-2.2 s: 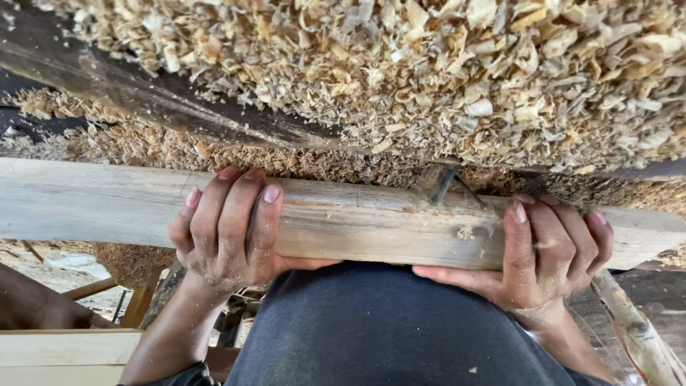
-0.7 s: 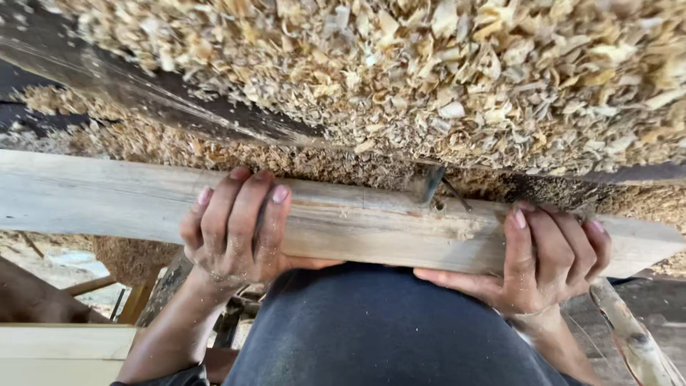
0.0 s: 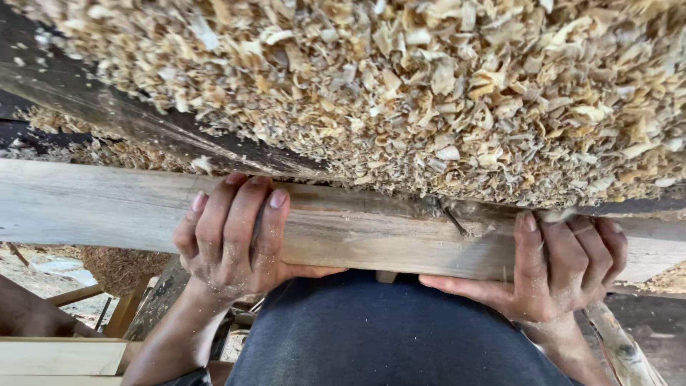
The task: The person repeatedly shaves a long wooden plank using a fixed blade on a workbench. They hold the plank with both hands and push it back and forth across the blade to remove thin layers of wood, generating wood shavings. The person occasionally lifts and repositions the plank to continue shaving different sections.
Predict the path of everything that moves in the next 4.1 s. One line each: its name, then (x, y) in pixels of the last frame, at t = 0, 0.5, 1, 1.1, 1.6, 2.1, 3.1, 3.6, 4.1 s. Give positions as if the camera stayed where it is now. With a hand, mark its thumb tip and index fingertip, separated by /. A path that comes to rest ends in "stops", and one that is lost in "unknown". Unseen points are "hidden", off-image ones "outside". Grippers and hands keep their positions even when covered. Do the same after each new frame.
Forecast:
long pale wooden plank: (319, 226) (317, 252) (327, 232) (327, 237) (331, 226) (317, 237) (338, 233) (337, 257) (344, 243)
left hand: (338, 267)/(278, 190) (335, 279)/(276, 213) (338, 277)/(286, 203) (341, 276)/(287, 204) (339, 270)/(293, 190) (356, 288)/(284, 212) (349, 279)/(301, 201) (352, 292)/(302, 213) (354, 284)/(308, 208)
right hand: (444, 284)/(524, 220) (415, 289)/(501, 218) (435, 288)/(520, 233) (437, 289)/(520, 228) (439, 284)/(523, 224) (455, 281)/(527, 201) (456, 292)/(539, 233) (446, 290)/(532, 234) (454, 289)/(536, 228)

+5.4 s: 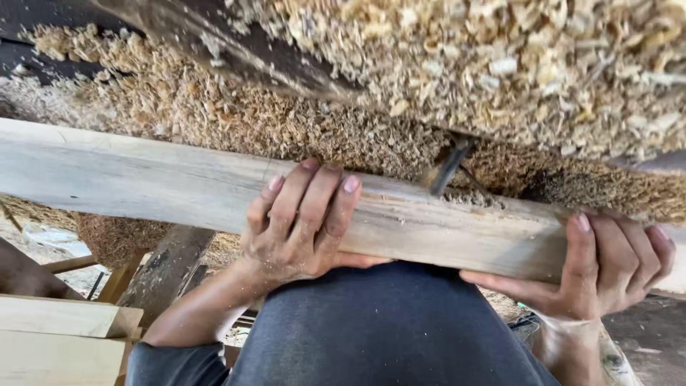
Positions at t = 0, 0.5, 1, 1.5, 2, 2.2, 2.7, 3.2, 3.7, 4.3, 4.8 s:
long pale wooden plank: (373, 217) (378, 214) (378, 211) (381, 204) (360, 222) (368, 226) (377, 203) (373, 218) (355, 199) (337, 198) (361, 208)
left hand: (383, 261)/(350, 175) (380, 258)/(353, 174) (380, 257)/(357, 171) (379, 257)/(351, 170) (390, 268)/(353, 163) (377, 258)/(346, 162) (384, 267)/(357, 175) (375, 252)/(347, 165) (359, 257)/(317, 172) (347, 248)/(303, 159) (362, 248)/(346, 145)
right hand: (471, 273)/(571, 216) (477, 278)/(571, 209) (477, 275)/(577, 208) (489, 270)/(595, 210) (462, 275)/(559, 217) (469, 267)/(578, 210) (473, 274)/(574, 222) (477, 270)/(579, 214) (461, 270)/(554, 205) (442, 265)/(534, 197) (445, 256)/(561, 207)

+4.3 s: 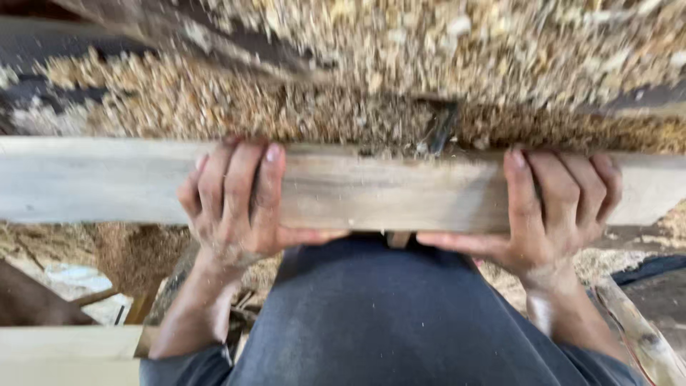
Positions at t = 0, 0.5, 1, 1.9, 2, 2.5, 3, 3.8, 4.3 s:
long pale wooden plank: (317, 189) (338, 195) (329, 183) (315, 196) (317, 192) (319, 187) (355, 255) (326, 255) (339, 271)
left hand: (333, 237)/(278, 154) (346, 235)/(314, 134) (353, 222)/(301, 126) (338, 241)/(280, 155) (335, 238)/(280, 153) (347, 227)/(290, 134) (378, 294)/(341, 205) (489, 342)/(514, 353) (218, 253)/(58, 259)
right hand: (432, 247)/(510, 166) (432, 237)/(533, 171) (453, 230)/(530, 156) (430, 255)/(504, 183) (430, 254)/(507, 178) (451, 245)/(527, 168) (506, 246)/(560, 185) (530, 306)/(570, 312) (535, 284)/(590, 285)

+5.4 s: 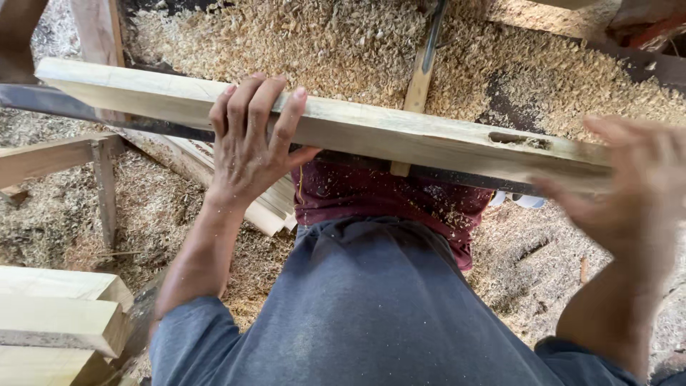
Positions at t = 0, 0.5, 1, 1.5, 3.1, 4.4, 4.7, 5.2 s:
long pale wooden plank: (381, 133) (391, 132) (399, 122) (399, 119) (409, 113) (411, 116) (411, 107) (407, 98)
left hand: (322, 148)/(300, 98) (328, 176)/(310, 87) (346, 151)/(317, 88) (349, 144)/(321, 85) (355, 144)/(332, 55) (367, 136)/(338, 74) (370, 129)/(341, 62) (365, 127)/(333, 57)
right hand: (530, 185)/(586, 129) (446, 180)/(495, 101) (446, 172)/(491, 93) (447, 171)/(490, 89) (458, 154)/(517, 68) (468, 174)/(515, 86) (466, 169)/(515, 79) (470, 158)/(520, 64)

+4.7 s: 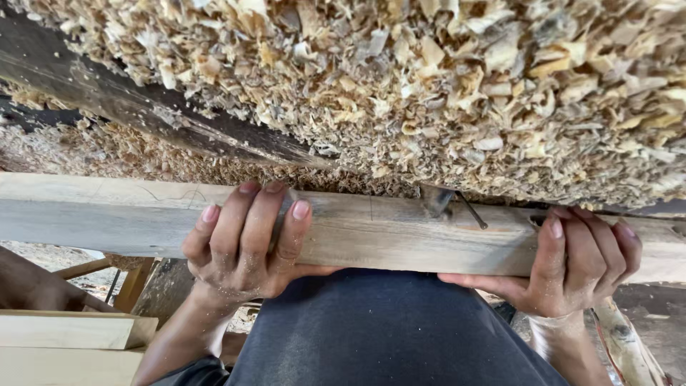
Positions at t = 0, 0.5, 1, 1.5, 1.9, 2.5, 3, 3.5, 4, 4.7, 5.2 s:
long pale wooden plank: (399, 233) (394, 227) (401, 236) (399, 224) (403, 237) (406, 221) (405, 225) (397, 209) (403, 226) (400, 232) (412, 227)
left hand: (342, 269)/(302, 201) (335, 268)/(290, 195) (345, 266)/(301, 193) (343, 254)/(298, 177) (344, 269)/(302, 201) (353, 267)/(307, 204) (347, 268)/(307, 199) (353, 271)/(302, 182) (347, 275)/(308, 208) (349, 268)/(301, 198) (358, 270)/(316, 203)
right hand: (454, 280)/(546, 219) (460, 275)/(559, 214) (461, 272)/(552, 208) (464, 259)/(561, 187) (470, 272)/(558, 207) (476, 271)/(559, 211) (475, 275)/(556, 211) (456, 261)/(570, 197) (472, 278)/(561, 226) (464, 280)/(559, 214) (481, 273)/(570, 212)

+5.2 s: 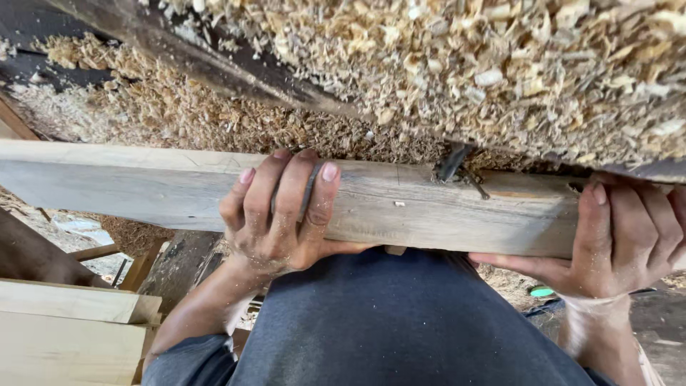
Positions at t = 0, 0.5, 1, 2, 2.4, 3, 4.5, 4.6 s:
long pale wooden plank: (422, 208) (424, 244) (429, 224) (438, 218) (448, 221) (439, 233) (459, 236) (463, 233)
left hand: (367, 248)/(330, 176) (389, 267)/(345, 169) (368, 248)/(341, 175) (376, 251)/(340, 176) (368, 255)/(345, 176) (376, 271)/(339, 189) (380, 263)/(353, 187) (379, 264)/(356, 189)
right hand: (489, 262)/(583, 195) (480, 271)/(579, 203) (483, 273)/(574, 208) (491, 269)/(575, 203) (487, 280)/(591, 213) (494, 265)/(583, 212) (505, 274)/(603, 213) (507, 275)/(612, 212)

